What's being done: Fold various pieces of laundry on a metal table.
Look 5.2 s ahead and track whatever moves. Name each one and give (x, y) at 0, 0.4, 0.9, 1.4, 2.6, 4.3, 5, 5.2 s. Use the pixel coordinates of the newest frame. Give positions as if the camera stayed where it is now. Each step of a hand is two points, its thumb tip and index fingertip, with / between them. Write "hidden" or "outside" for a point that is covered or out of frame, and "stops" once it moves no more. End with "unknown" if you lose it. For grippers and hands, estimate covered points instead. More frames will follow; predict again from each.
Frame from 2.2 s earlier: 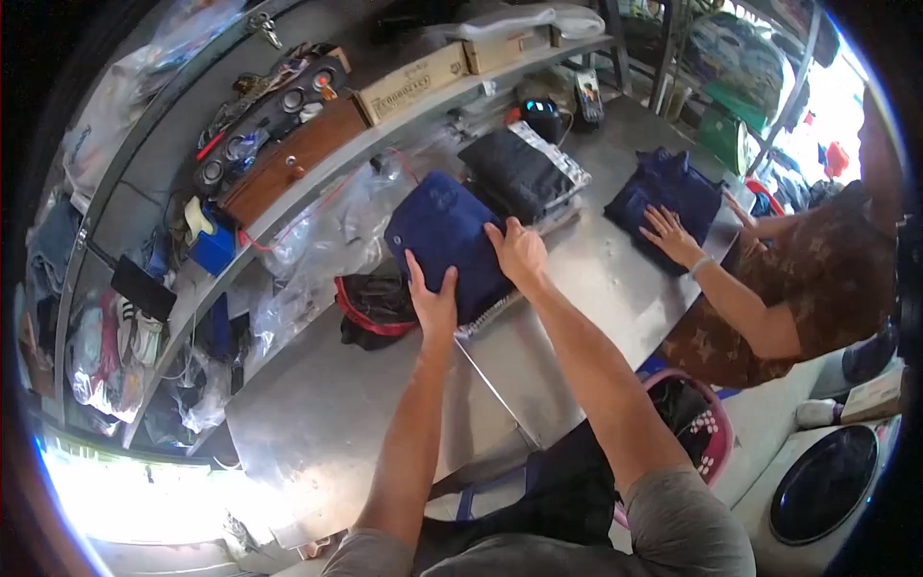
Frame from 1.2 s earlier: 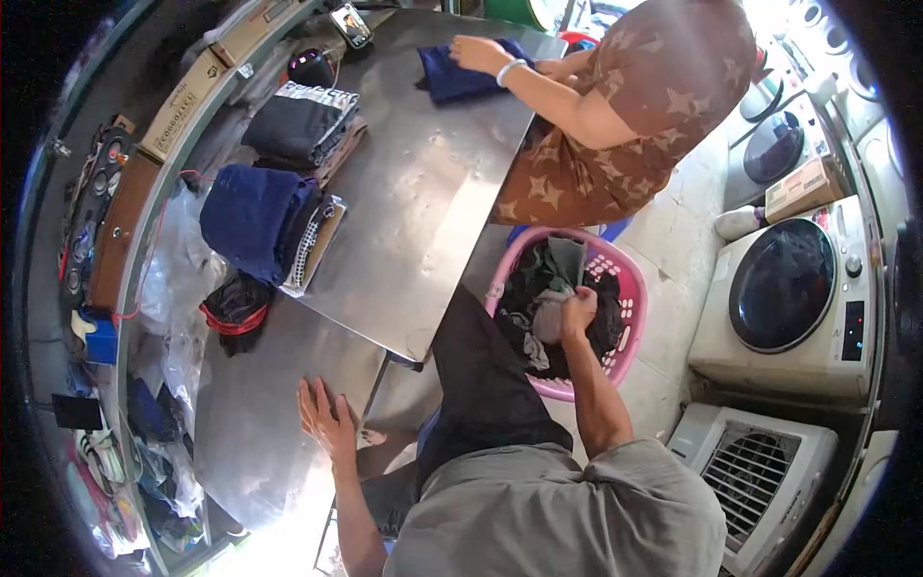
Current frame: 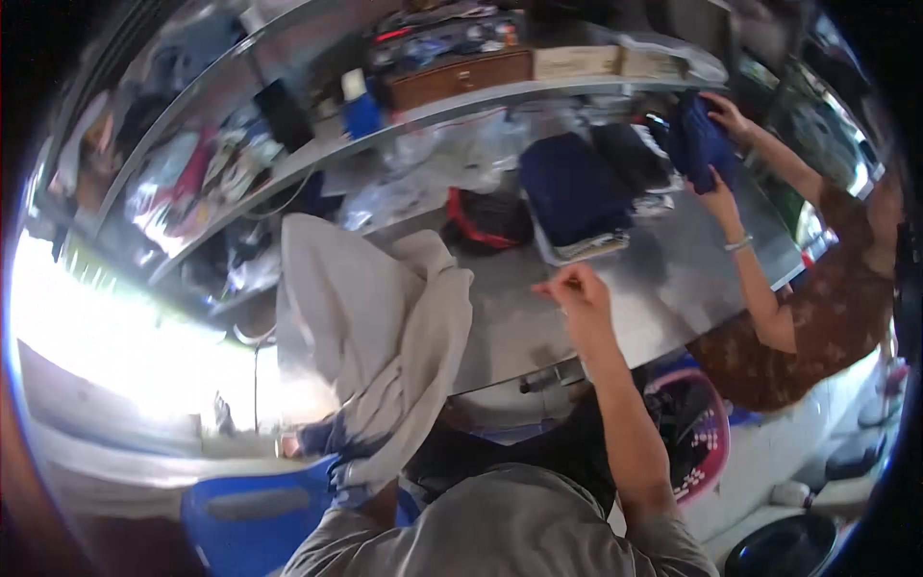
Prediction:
light grey and navy shirt: (378, 339) (379, 370) (327, 382) (385, 395) (392, 333) (471, 352) (528, 127) (514, 136)
left hand: (355, 414)/(358, 392) (367, 407)/(361, 392) (335, 386)/(330, 376) (362, 431)/(357, 423) (452, 353)/(456, 357) (384, 329)/(389, 320) (515, 414)/(505, 374) (448, 388)/(432, 360)
right hand: (544, 296)/(551, 292) (391, 421)/(377, 390) (477, 338)/(473, 310) (428, 342)/(417, 333) (453, 341)/(461, 296) (655, 408)/(631, 374) (612, 96)/(570, 68) (584, 76)/(540, 47)

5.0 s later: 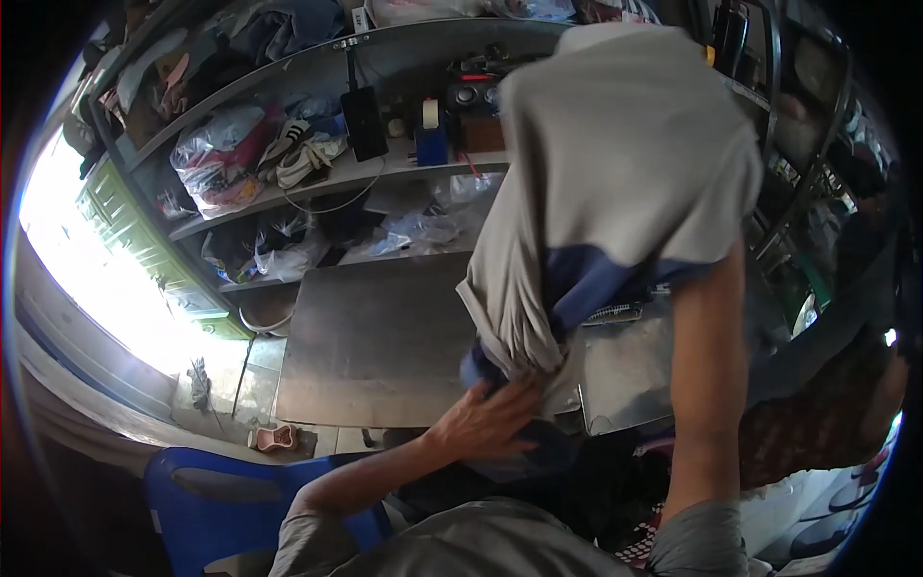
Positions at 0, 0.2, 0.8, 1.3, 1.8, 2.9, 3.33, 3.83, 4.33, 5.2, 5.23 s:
light grey and navy shirt: (606, 202) (597, 207) (480, 335) (481, 391) (488, 391) (461, 333) (448, 321) (466, 358) (460, 362) (455, 341) (458, 338)
left hand: (527, 447)/(527, 409) (474, 412)/(462, 384) (306, 303)/(329, 288) (346, 372)/(361, 364) (466, 350)/(460, 350) (422, 350)/(433, 349) (373, 258)/(377, 258) (524, 486)/(542, 474) (365, 410)/(358, 399) (239, 313)/(238, 304) (241, 298)/(242, 287)
right hand: (679, 195)/(649, 163) (671, 180)/(638, 144) (631, 345)/(627, 340) (611, 346)/(616, 330) (520, 426)/(520, 418) (487, 254)/(466, 235) (485, 216)/(488, 203) (606, 317)/(605, 300) (573, 399)/(590, 376) (674, 328)/(646, 298) (658, 310)/(633, 279)

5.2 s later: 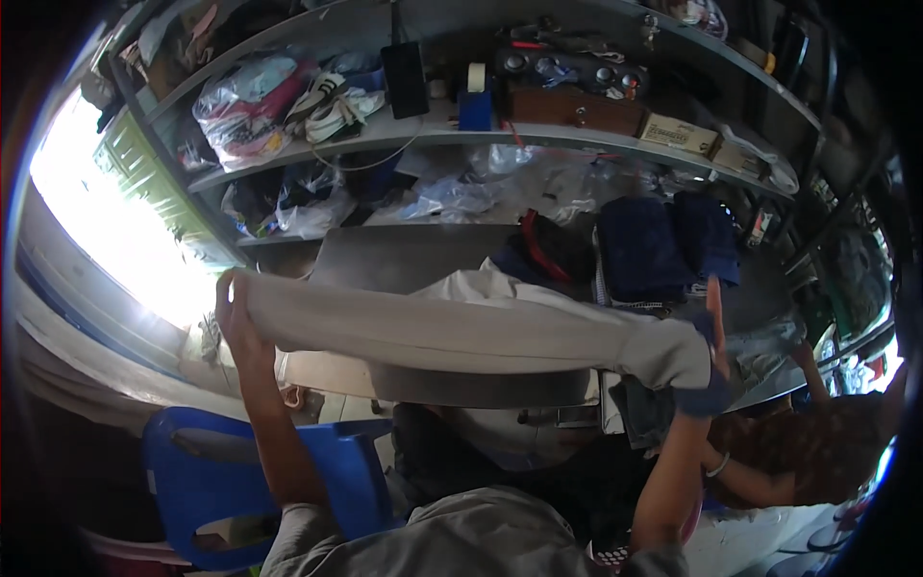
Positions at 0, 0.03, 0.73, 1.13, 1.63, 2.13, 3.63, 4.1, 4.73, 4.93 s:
light grey and navy shirt: (483, 329) (485, 325) (502, 338) (476, 387) (463, 372) (477, 382) (453, 370) (454, 366) (453, 367) (444, 361)
left hand: (240, 277)/(240, 267) (244, 261)/(245, 249) (170, 396)/(175, 390) (327, 409)/(329, 407) (353, 337)/(346, 337) (357, 340)/(348, 329) (397, 339)/(388, 308) stops
right hand: (713, 340)/(689, 303) (700, 318)/(678, 281) (810, 384)/(812, 356) (635, 387)/(631, 377) (521, 292)/(518, 273) (609, 375)/(599, 361) (609, 382)/(597, 367) (613, 368)/(614, 355) (624, 357)/(633, 340) (512, 377)/(525, 345)

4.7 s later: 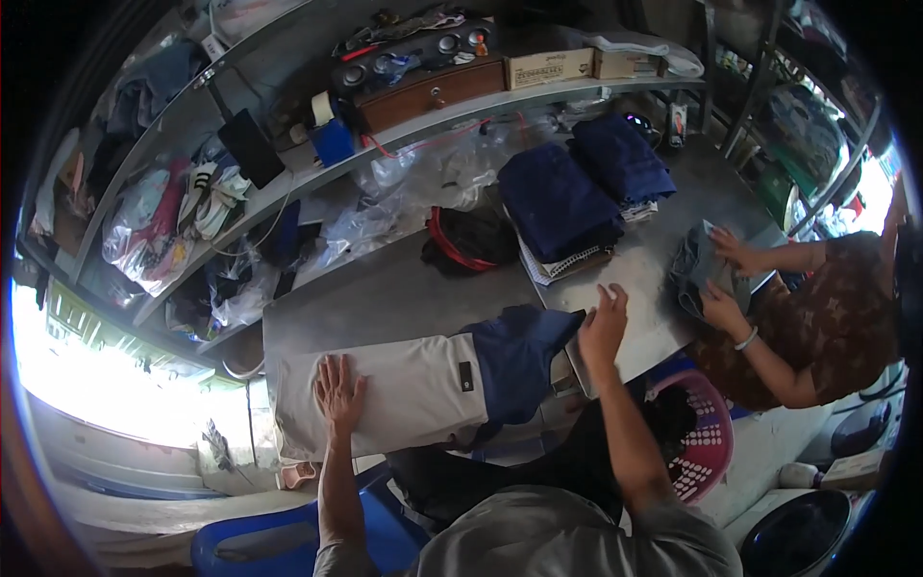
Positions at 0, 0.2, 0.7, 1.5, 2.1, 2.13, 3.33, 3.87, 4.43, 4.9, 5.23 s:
light grey and navy shirt: (430, 387) (418, 384) (418, 384) (407, 373) (423, 369) (429, 367) (421, 358) (409, 361) (407, 371) (397, 377) (397, 373)
left hand: (363, 379)/(342, 356) (360, 381)/(338, 359) (287, 404)/(272, 396) (282, 436)/(278, 434) (361, 404)/(342, 379) (374, 405)/(356, 378) (320, 466)/(309, 451) (285, 444)/(278, 444) (372, 375)/(356, 363) (423, 407)/(409, 371) (382, 423)/(367, 392)
right hand: (585, 316)/(588, 296) (478, 381)/(476, 346) (478, 333)/(478, 299) unknown

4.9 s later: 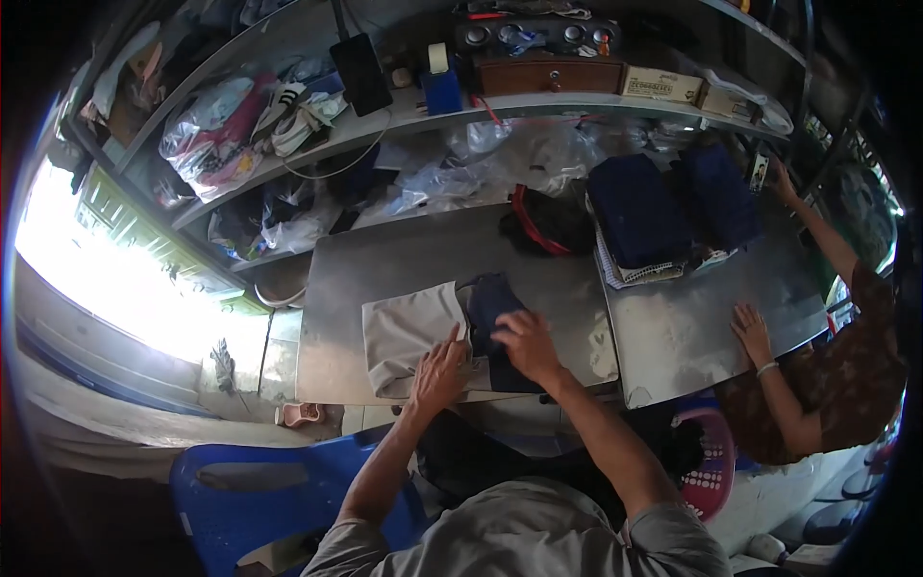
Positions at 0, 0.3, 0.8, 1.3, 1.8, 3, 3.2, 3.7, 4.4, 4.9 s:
light grey and navy shirt: (447, 339) (449, 336) (443, 346) (450, 343) (496, 330) (643, 208) (645, 200) stops
dark grey T-shirt: hidden hidden hidden hidden hidden hidden hidden (650, 469) (829, 305) (509, 327)
left hand: (465, 376)/(462, 336) (419, 382)/(414, 347) (366, 392)/(368, 382) (395, 348)/(386, 342) (514, 359)/(503, 334) (645, 226)/(618, 191) (605, 239)/(595, 216) (552, 351)/(554, 340) (652, 359)/(666, 331) (399, 322)/(384, 300)
right hand: (507, 338)/(499, 328) (502, 364)/(492, 343) (476, 395)/(472, 391) (461, 422)/(453, 389) (503, 421)/(499, 401) (672, 227)/(677, 213) (723, 315)/(728, 305) (649, 483)/(651, 480) unknown

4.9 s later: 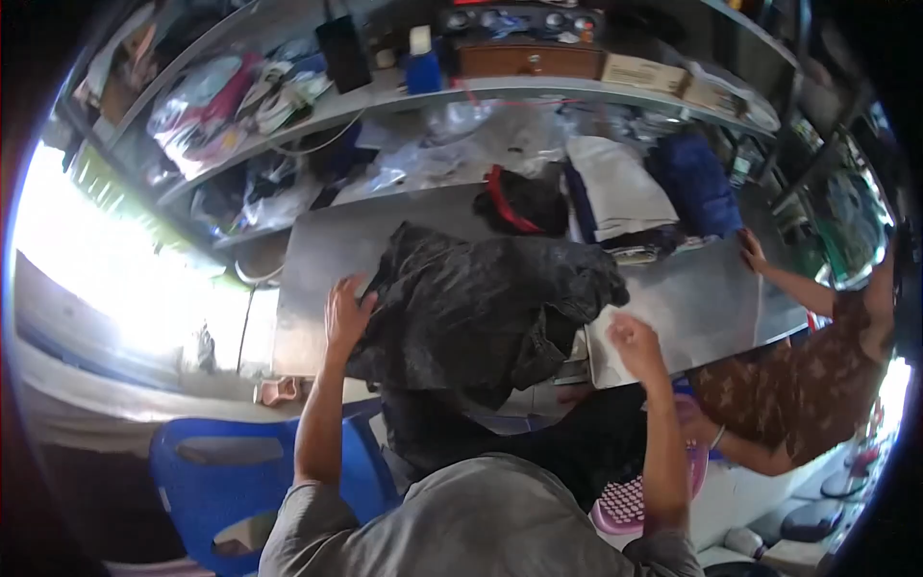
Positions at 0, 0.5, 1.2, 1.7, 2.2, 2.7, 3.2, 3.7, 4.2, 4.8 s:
dark grey T-shirt: (483, 306) (465, 317) (442, 285) (430, 289) (442, 292) (441, 284) (406, 228) (444, 109) (458, 356) (462, 317)
left hand: (374, 295)/(361, 273) (325, 337)/(322, 338) (293, 225)/(286, 215) (344, 393)/(329, 388) (304, 330)/(304, 330) (343, 339)/(333, 340) (189, 229)/(197, 232) (125, 122)/(127, 109) (266, 449)/(252, 429) (344, 272)/(337, 275)
right hand: (609, 330)/(616, 317) (538, 377)/(541, 376) (586, 165)/(562, 154) (547, 387)/(557, 371) (594, 308)/(594, 307) (574, 343)/(585, 326) (661, 241)/(663, 209) (801, 56)/(800, 34) (729, 430)/(730, 389) (571, 210)/(588, 189)

